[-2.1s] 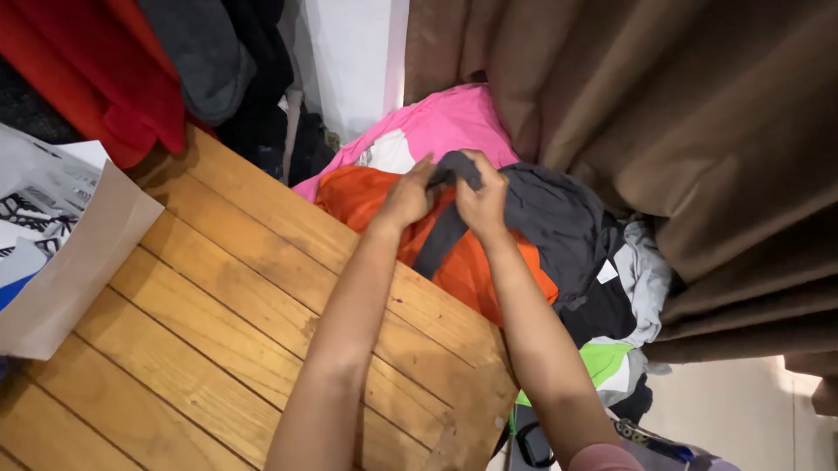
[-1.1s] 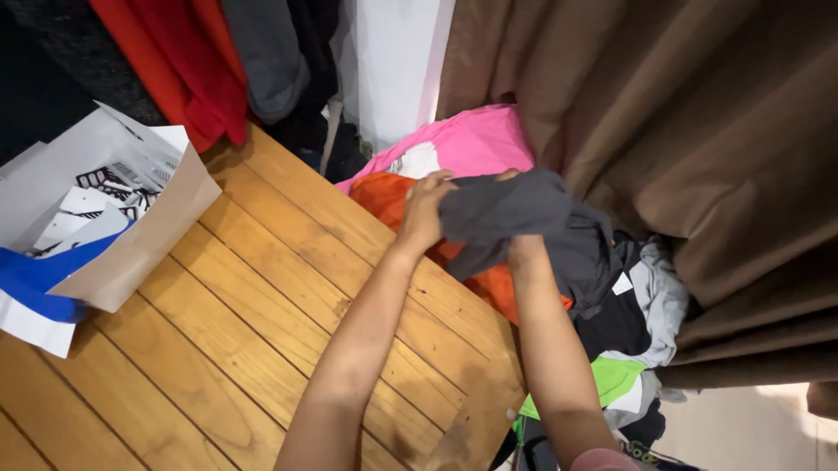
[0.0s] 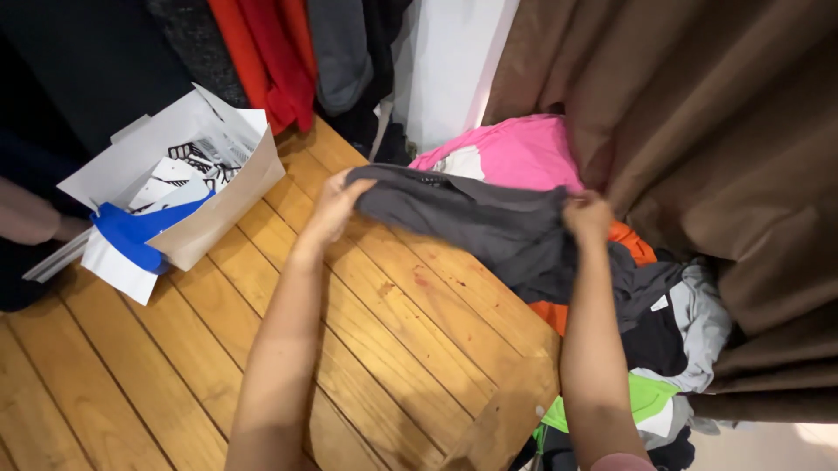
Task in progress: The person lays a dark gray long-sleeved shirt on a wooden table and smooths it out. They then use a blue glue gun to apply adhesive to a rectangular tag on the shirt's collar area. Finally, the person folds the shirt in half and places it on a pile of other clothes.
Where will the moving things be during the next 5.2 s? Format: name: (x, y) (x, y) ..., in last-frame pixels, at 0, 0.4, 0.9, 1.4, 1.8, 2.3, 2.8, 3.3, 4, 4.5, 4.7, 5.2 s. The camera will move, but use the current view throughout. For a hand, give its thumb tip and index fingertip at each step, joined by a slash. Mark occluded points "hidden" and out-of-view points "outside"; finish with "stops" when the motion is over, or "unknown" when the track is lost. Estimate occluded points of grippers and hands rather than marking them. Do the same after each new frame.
dark gray long-sleeved shirt: (511, 233) (504, 254) (500, 231) (420, 234) (302, 279) (146, 404) outside outside outside outside outside outside
left hand: (378, 177)/(378, 169) (414, 211)/(414, 183) (365, 233)/(353, 230) (273, 220)/(259, 204) (102, 327)/(101, 333) outside outside unknown
right hand: (573, 203)/(574, 198) (469, 221)/(462, 181) (559, 187)/(553, 173) (493, 172)/(482, 161) (387, 179)/(384, 181) (200, 282)/(203, 276) (205, 368)/(213, 365) outside (208, 307)/(221, 306) (164, 317)/(175, 303) (194, 317)/(194, 310) (172, 328)/(155, 307)

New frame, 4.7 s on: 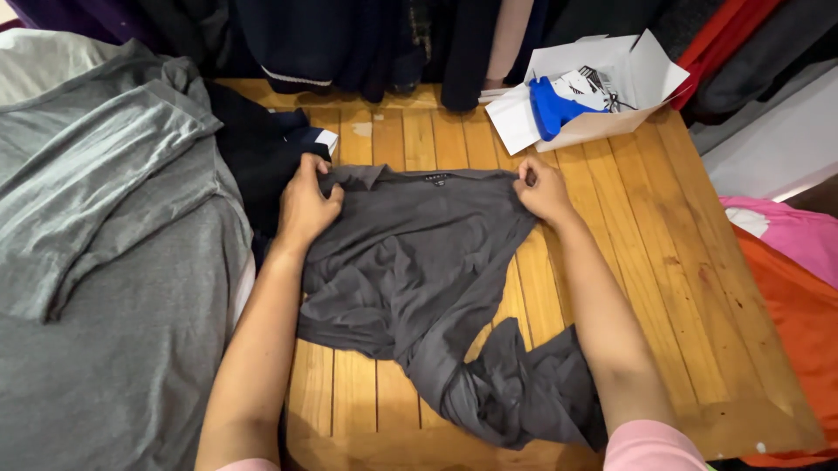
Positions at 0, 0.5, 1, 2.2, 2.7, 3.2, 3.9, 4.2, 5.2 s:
dark gray long-sleeved shirt: (422, 268) (417, 264) (425, 257) (443, 248) (440, 243) (436, 243) (432, 232) (431, 229) (435, 206)
left hand: (338, 187)/(324, 169) (329, 193)/(331, 166) (322, 196)/(332, 179) (332, 194)/(337, 145) (411, 210)/(400, 173) (412, 212)/(390, 169) (400, 185)/(384, 152) (389, 171)/(375, 144) (372, 152)/(355, 133)
right hand: (515, 182)/(520, 177) (509, 177)/(505, 158) (550, 163)/(548, 151) (547, 178)/(556, 169) (482, 185)/(477, 157) (471, 197)/(480, 167) (449, 178)/(460, 149) (460, 157)/(464, 143) (487, 171)/(479, 159)

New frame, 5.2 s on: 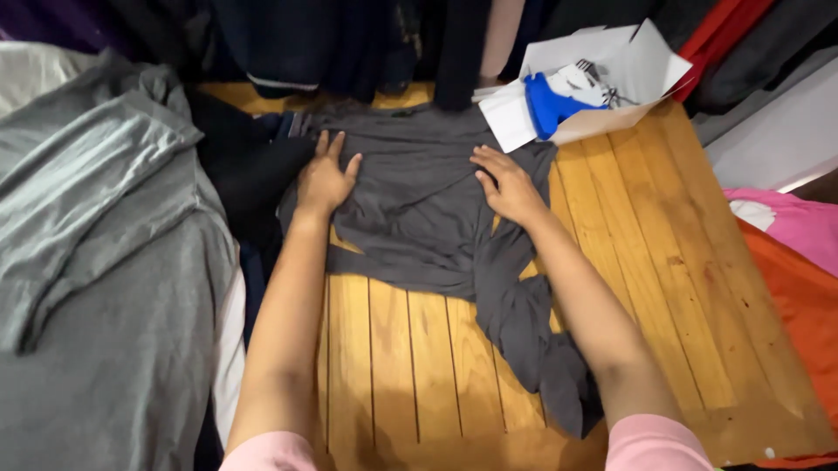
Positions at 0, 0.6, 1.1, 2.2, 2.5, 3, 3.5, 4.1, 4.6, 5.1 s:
dark gray long-sleeved shirt: (426, 209) (423, 209) (429, 211) (439, 200) (434, 195) (442, 191) (418, 204) (417, 204) (409, 213) (418, 211)
left hand: (359, 155)/(342, 136) (402, 272)/(398, 250) (303, 232)/(313, 235) (364, 276)/(361, 238) (463, 267)/(472, 232) (427, 237)/(434, 227) (336, 258)/(346, 222) (361, 259)/(368, 247) (340, 269)/(355, 244) (361, 277)/(339, 292)
right hand: (478, 172)/(470, 159) (495, 224)/(477, 210) (556, 213)/(542, 215) (606, 222)/(582, 201) (581, 230)/(558, 210) (577, 224)/(567, 225) (532, 217)/(523, 209) (577, 236)/(564, 220) (484, 258)/(503, 251) (558, 206)/(568, 217)

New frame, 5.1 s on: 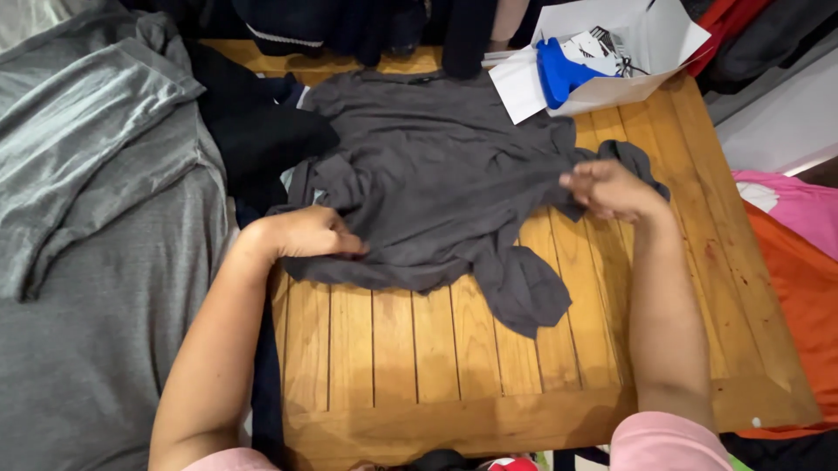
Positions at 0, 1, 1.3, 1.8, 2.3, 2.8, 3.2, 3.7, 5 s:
dark gray long-sleeved shirt: (426, 181) (470, 164) (471, 164) (459, 167) (424, 160) (423, 164) (433, 150) (437, 176) (446, 149)
left hand: (366, 244)/(344, 260) (287, 131)/(279, 117) (398, 185)/(381, 176) (301, 101)/(302, 122) (298, 130)/(282, 101) (356, 181)/(325, 184) (324, 126)/(332, 129) (326, 218)/(310, 220) (310, 119)/(326, 121)
right hand: (567, 180)/(577, 192) (652, 117)/(654, 117) (628, 122)/(633, 125) (632, 127)/(632, 144) (575, 105)/(586, 77) (507, 188)/(515, 197) (560, 132)/(555, 137) (528, 187)/(551, 195) (586, 110)/(577, 101)

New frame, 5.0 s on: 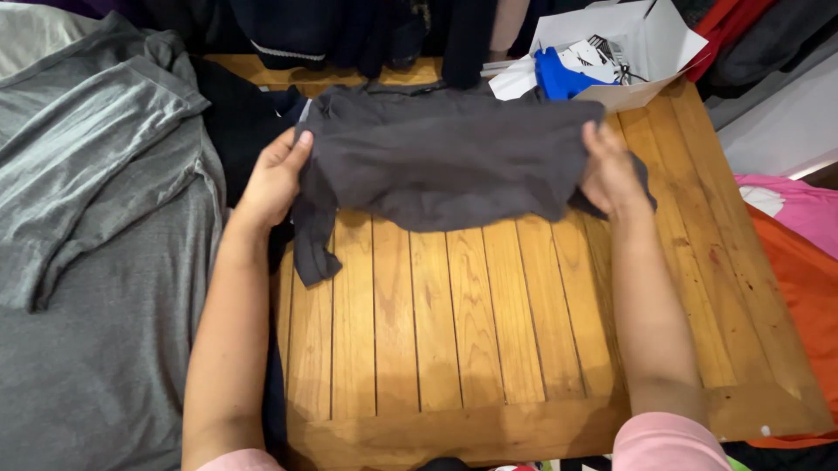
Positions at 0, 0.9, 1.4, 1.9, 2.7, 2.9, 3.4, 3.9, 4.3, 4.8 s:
dark gray long-sleeved shirt: (445, 157) (440, 181) (437, 254) (439, 315) (445, 297) (445, 297) (451, 296) (446, 300) (448, 305) (449, 288)
left hand: (312, 130)/(328, 132) (306, 214)/(288, 207) (298, 345)/(284, 341) (286, 434)/(263, 435) (337, 261)/(315, 242) (320, 244)/(316, 244) (302, 289)/(308, 274) (298, 390)/(312, 382) (306, 291)/(309, 287) (331, 184)/(318, 171)
right hand: (584, 117)/(575, 108) (563, 211)/(576, 214) (583, 313)/(600, 317) (600, 397)/(621, 405) (545, 244)/(558, 237) (564, 227)/(562, 229) (611, 252)/(612, 283) (592, 359)/(613, 378) (585, 296)/(616, 315) (540, 169)/(551, 161)

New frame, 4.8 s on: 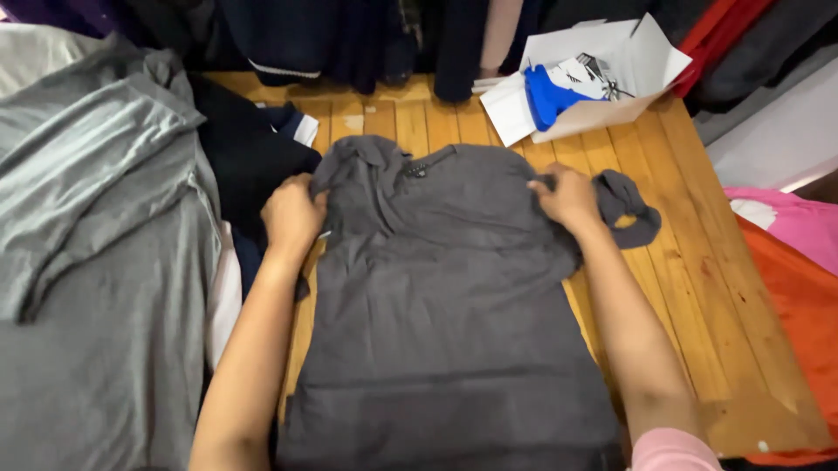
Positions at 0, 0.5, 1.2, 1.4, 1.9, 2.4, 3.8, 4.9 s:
dark gray long-sleeved shirt: (443, 301) (452, 276) (436, 299) (429, 320) (438, 349) (442, 314) (439, 294) (436, 298)
left hand: (325, 197)/(312, 185) (309, 176)/(291, 154) (393, 255)/(363, 213) (383, 296)/(354, 249) (385, 331)/(357, 304) (368, 194)/(351, 175) (420, 152)/(416, 158) (417, 157)/(415, 150)
right hand: (531, 183)/(542, 175) (583, 157)/(604, 150) (474, 226)/(483, 189) (474, 262)/(482, 221) (495, 292)/(499, 274) (500, 169)/(509, 170) (432, 164)/(429, 151) (431, 151)/(429, 148)

